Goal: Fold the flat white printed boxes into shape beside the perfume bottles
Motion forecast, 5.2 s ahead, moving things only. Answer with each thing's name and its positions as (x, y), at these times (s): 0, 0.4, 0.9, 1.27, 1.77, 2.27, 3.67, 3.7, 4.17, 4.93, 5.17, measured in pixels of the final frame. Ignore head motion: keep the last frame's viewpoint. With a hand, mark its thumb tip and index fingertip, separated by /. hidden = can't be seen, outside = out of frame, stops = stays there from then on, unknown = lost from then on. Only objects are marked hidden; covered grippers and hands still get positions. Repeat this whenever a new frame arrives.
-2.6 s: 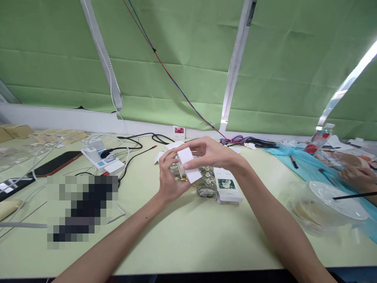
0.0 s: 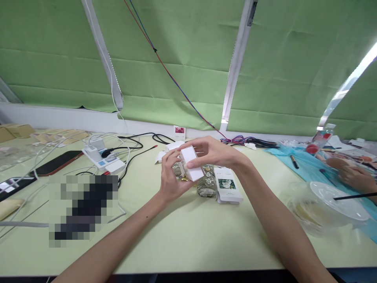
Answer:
white folding carton box: (191, 164) (191, 163) (191, 163) (190, 162) (188, 161) (185, 161) (188, 160) (188, 160) (186, 160) (182, 159) (181, 157)
left hand: (199, 173)/(183, 159) (200, 174)/(184, 159) (200, 174)/(184, 157) (200, 173)/(184, 156) (200, 173)/(181, 154) (199, 172)/(178, 152) (200, 174)/(183, 153) (200, 173)/(183, 153) (199, 173)/(181, 152) (196, 169)/(176, 153) (195, 168)/(176, 154)
right hand: (186, 169)/(175, 153) (187, 167)/(176, 153) (186, 167)/(175, 154) (182, 163)/(175, 154) (177, 159)/(174, 156) (173, 159)/(172, 157) unknown

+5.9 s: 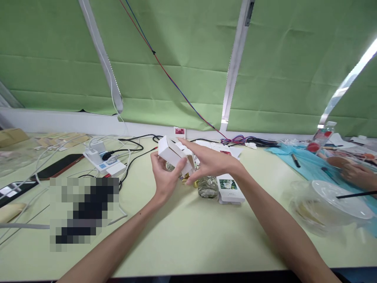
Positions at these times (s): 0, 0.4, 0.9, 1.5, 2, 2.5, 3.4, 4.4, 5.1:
white folding carton box: (175, 155) (173, 154) (172, 155) (171, 155) (169, 154) (169, 154) (185, 157) (186, 157) (189, 159)
left hand: (185, 158)/(167, 154) (184, 157)/(167, 153) (183, 157)/(167, 153) (183, 156)/(168, 153) (180, 155)/(166, 153) (180, 155)/(167, 150) (180, 159)/(171, 142) (180, 159)/(180, 152) (183, 161)/(183, 152)
right hand: (183, 186)/(168, 144) (180, 179)/(169, 144) (190, 175)/(170, 144) (184, 179)/(172, 146) (178, 171)/(170, 146) (183, 168)/(171, 147) (202, 160)/(182, 153) (196, 162)/(186, 157) (201, 160)/(182, 149)

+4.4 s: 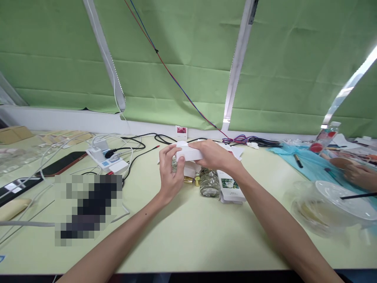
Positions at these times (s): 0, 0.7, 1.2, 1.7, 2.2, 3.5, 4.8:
white folding carton box: (188, 155) (191, 157) (204, 153) (205, 159) (205, 160) (197, 158) (204, 153)
left hand: (182, 157)/(182, 150) (186, 159)/(186, 150) (187, 163)/(185, 155) (181, 164)/(181, 164) (179, 160)/(179, 163) (181, 157)/(177, 156) (189, 161)/(191, 152)
right hand: (198, 160)/(189, 155) (203, 159)/(185, 147) (218, 161)/(205, 143) (219, 168)/(206, 150) (221, 168)/(208, 151) (214, 161)/(195, 159) (220, 157)/(201, 149)

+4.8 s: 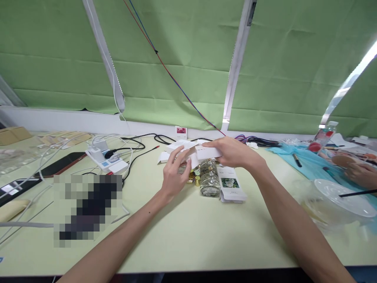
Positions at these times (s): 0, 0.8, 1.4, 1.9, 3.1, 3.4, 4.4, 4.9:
white folding carton box: (204, 153) (200, 154) (198, 154) (196, 154) (194, 154) (193, 154) stops
right hand: (220, 156)/(201, 149) (214, 156)/(205, 149) (213, 158)/(204, 148) (213, 159)/(203, 149) (212, 161)/(205, 151) (212, 161)/(204, 149) (209, 161)/(202, 147) (208, 161)/(202, 146)

